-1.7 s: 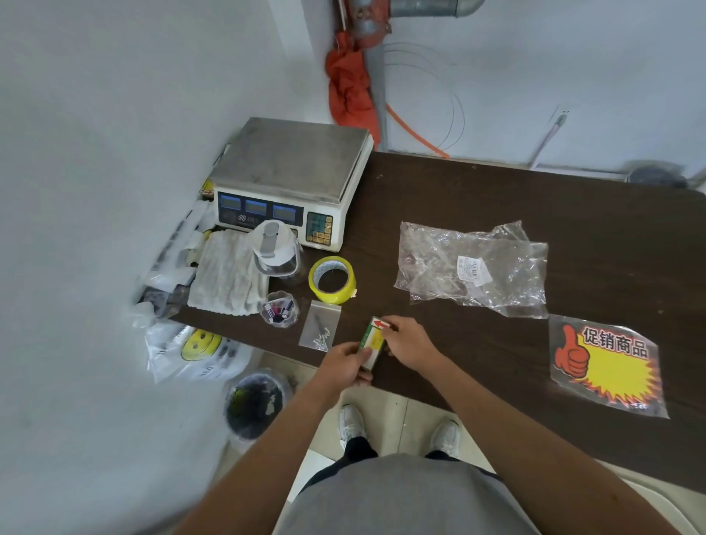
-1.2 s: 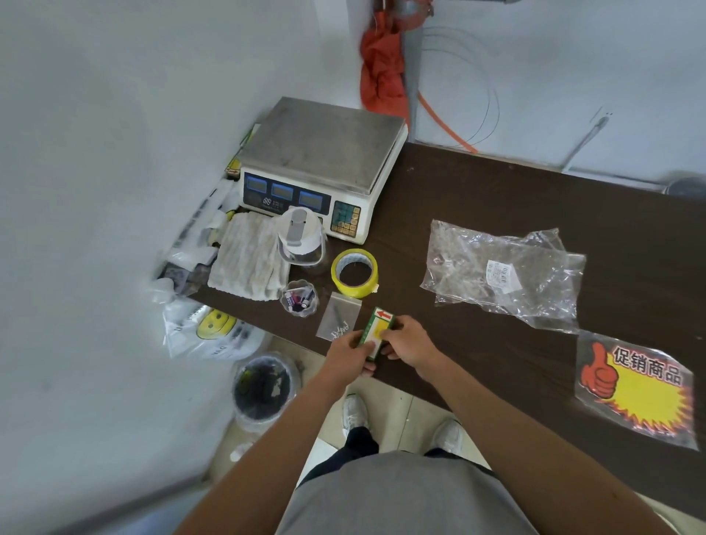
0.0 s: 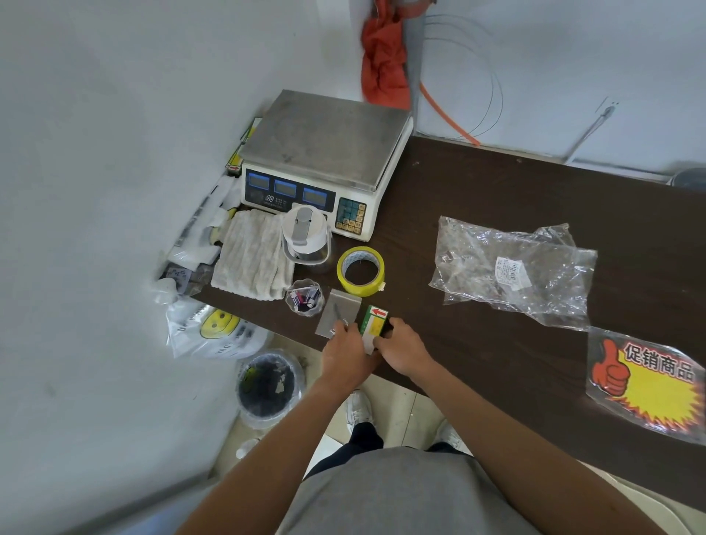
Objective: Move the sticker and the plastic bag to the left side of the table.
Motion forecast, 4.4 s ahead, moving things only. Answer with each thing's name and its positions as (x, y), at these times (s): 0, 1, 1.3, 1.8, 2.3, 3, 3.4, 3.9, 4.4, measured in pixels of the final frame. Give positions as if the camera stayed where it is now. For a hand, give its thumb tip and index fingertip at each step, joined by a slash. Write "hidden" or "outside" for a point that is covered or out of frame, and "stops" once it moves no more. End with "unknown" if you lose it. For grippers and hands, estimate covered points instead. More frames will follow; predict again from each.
yellow and red thumbs-up sticker pack: (648, 384) (648, 384) (635, 378) (624, 377) (602, 375) (473, 361) (406, 325) (383, 261) (421, 237)
left hand: (380, 346)/(359, 328) (537, 365)/(536, 362) (599, 389)/(584, 377) (603, 399)/(591, 387) (553, 365)/(558, 367) (443, 364)/(444, 361) (367, 331)/(368, 332) (358, 292)/(363, 291) (412, 258)/(416, 256)
right hand: (372, 341)/(385, 325) (581, 361)/(587, 353) (659, 394)/(696, 392) (660, 392)/(678, 410) (671, 395)/(655, 392) (519, 370)/(512, 378) (445, 338)/(440, 342) (421, 251)/(410, 250) (448, 242)/(445, 240)

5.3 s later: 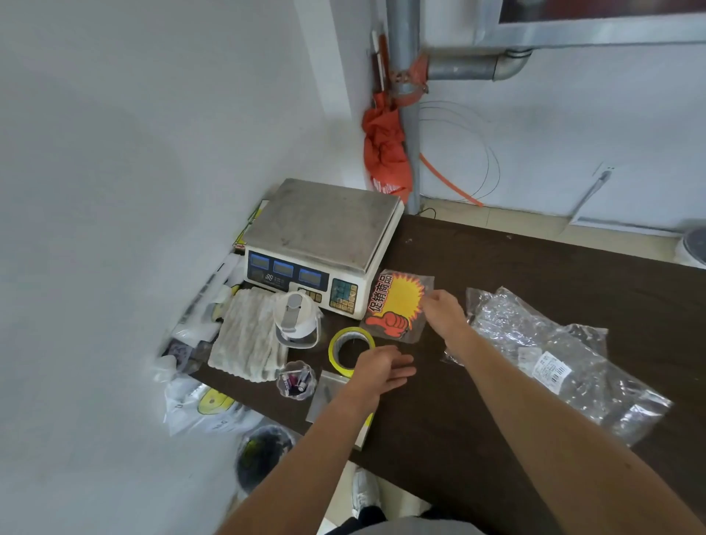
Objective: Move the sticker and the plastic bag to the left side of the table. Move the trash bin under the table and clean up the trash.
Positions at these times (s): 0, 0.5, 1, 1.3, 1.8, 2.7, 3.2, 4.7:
clear plastic bag with white label: (563, 370) (563, 370) (563, 370) (546, 379) (560, 380) (532, 375) (542, 374) (542, 374)
left hand: (398, 354)/(401, 349) (423, 342)/(428, 343) (446, 350)/(448, 356) (451, 361)/(444, 357) (485, 363)/(475, 366) (487, 381)/(465, 387) (351, 394)/(356, 397) outside
right hand: (423, 302)/(420, 303) (490, 293)/(484, 296) (572, 376)/(570, 378) (587, 411)/(641, 414) (617, 405)/(669, 418) (621, 384)/(645, 357) (427, 365)/(428, 340) (256, 477)/(263, 483)

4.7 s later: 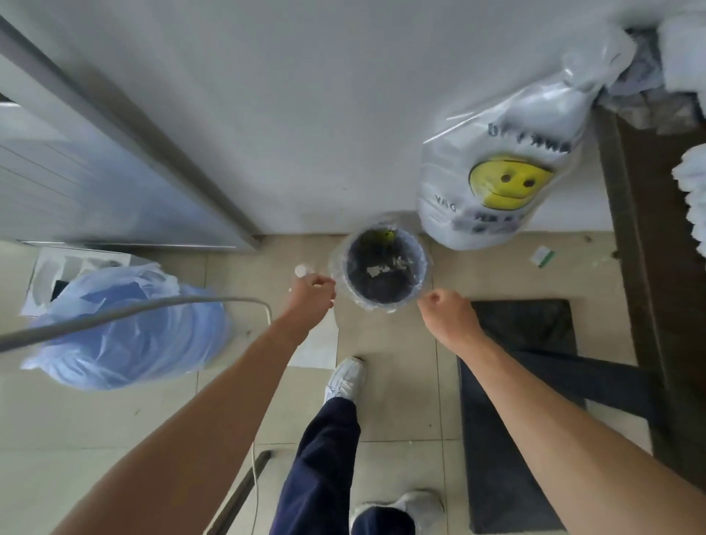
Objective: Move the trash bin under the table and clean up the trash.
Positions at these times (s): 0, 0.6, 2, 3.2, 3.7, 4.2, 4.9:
gray trash bin with plastic liner: (384, 266) (384, 266) (390, 298) outside outside outside outside
left hand: (329, 287)/(337, 290) (343, 280)/(338, 277) (349, 304)/(344, 303) outside/(362, 521) outside outside outside
right hand: (426, 301)/(427, 317) (402, 299)/(402, 311) (405, 338)/(406, 340) outside outside outside outside

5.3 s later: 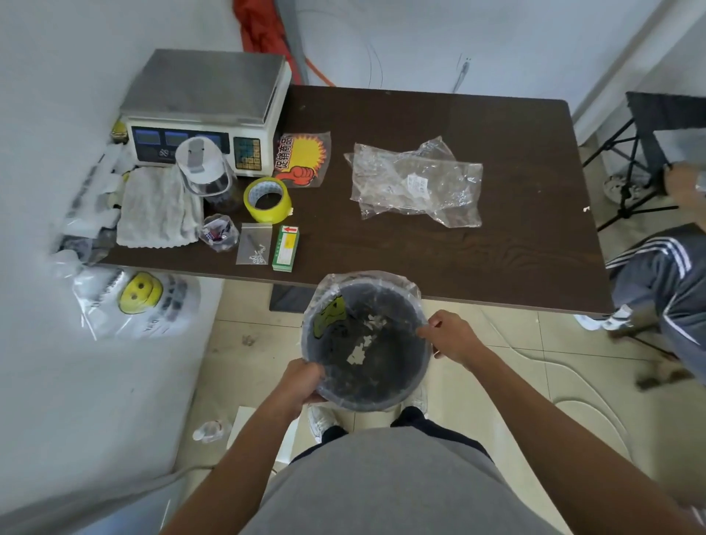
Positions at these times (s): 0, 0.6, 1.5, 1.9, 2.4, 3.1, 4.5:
clear plastic bag with white label: (417, 185) (417, 185) (416, 194) (406, 209) (344, 304) (347, 345) (354, 334)
gray trash bin with plastic liner: (366, 342) (374, 346) (364, 364) (364, 359) (358, 354) (366, 344) (378, 352)
left hand: (323, 378)/(326, 371) (337, 380)/(337, 381) (322, 394)/(325, 398) (323, 385)/(325, 388) (317, 378)/(320, 381) (317, 375)/(320, 375) (326, 374)/(332, 377)
right hand: (416, 329)/(426, 334) (422, 237)/(430, 218) (412, 201)/(412, 204) (411, 225)/(402, 214) (360, 326)/(346, 312) (363, 376)/(360, 366) (340, 359)/(351, 368)

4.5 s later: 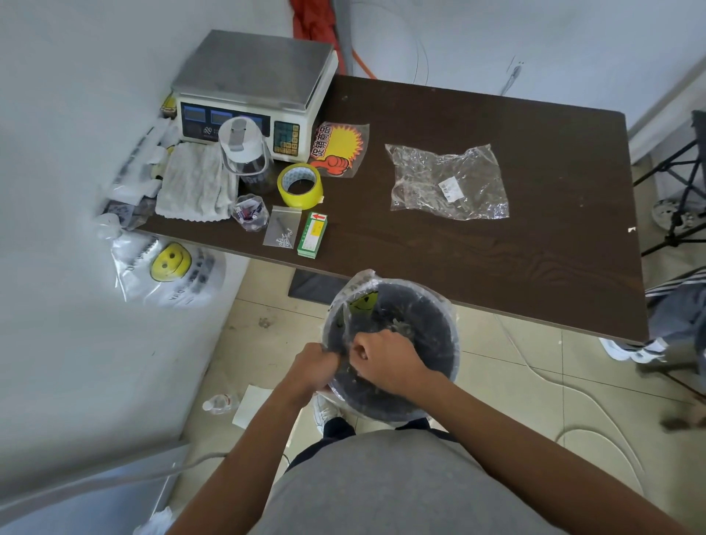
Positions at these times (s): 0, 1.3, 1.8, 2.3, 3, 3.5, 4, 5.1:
clear plastic bag with white label: (370, 327) (373, 357) (358, 354) (350, 354) (361, 345) hidden hidden hidden
clear plastic bag with white label: (447, 183) (447, 183) (447, 183) (446, 183) (409, 206) (362, 279) (365, 303) (383, 340)
gray trash bin with plastic liner: (392, 347) (388, 356) (370, 350) (363, 349) (372, 339) (368, 332) (372, 337) (400, 341)
left hand: (338, 362)/(343, 366) (337, 373)/(343, 375) (320, 379)/(328, 379) (314, 378)/(320, 379) (326, 364)/(333, 366) (320, 361)/(327, 359) (318, 360)/(326, 360) (338, 355)/(342, 360)
right hand: (353, 349)/(363, 360) (379, 295)/(379, 305) (411, 233)/(410, 221) (408, 234)/(419, 209) (395, 242)/(396, 223) (370, 330)/(356, 324) (360, 324)/(355, 311) (362, 385)/(361, 368)

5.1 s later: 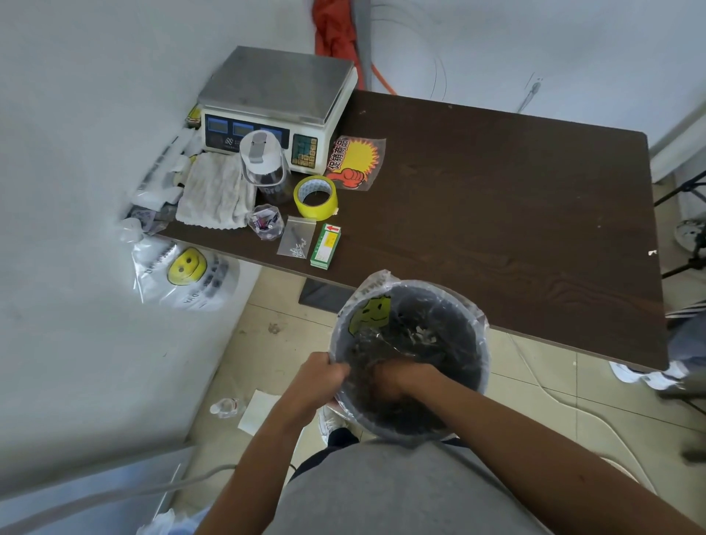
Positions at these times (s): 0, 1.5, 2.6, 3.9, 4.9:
clear plastic bag with white label: (392, 355) (377, 353) (242, 395) (245, 364) (256, 360)
gray trash bin with plastic liner: (409, 357) (393, 350) (244, 383) (245, 356) (258, 353)
left hand: (346, 368)/(350, 373) (327, 367)/(332, 377) (219, 434)/(223, 430) (243, 387)/(245, 385) (249, 382)/(251, 389)
right hand: (369, 399)/(369, 381) (357, 383)/(356, 373) (275, 363)/(269, 335) (271, 342)/(272, 340) (285, 343)/(288, 338)

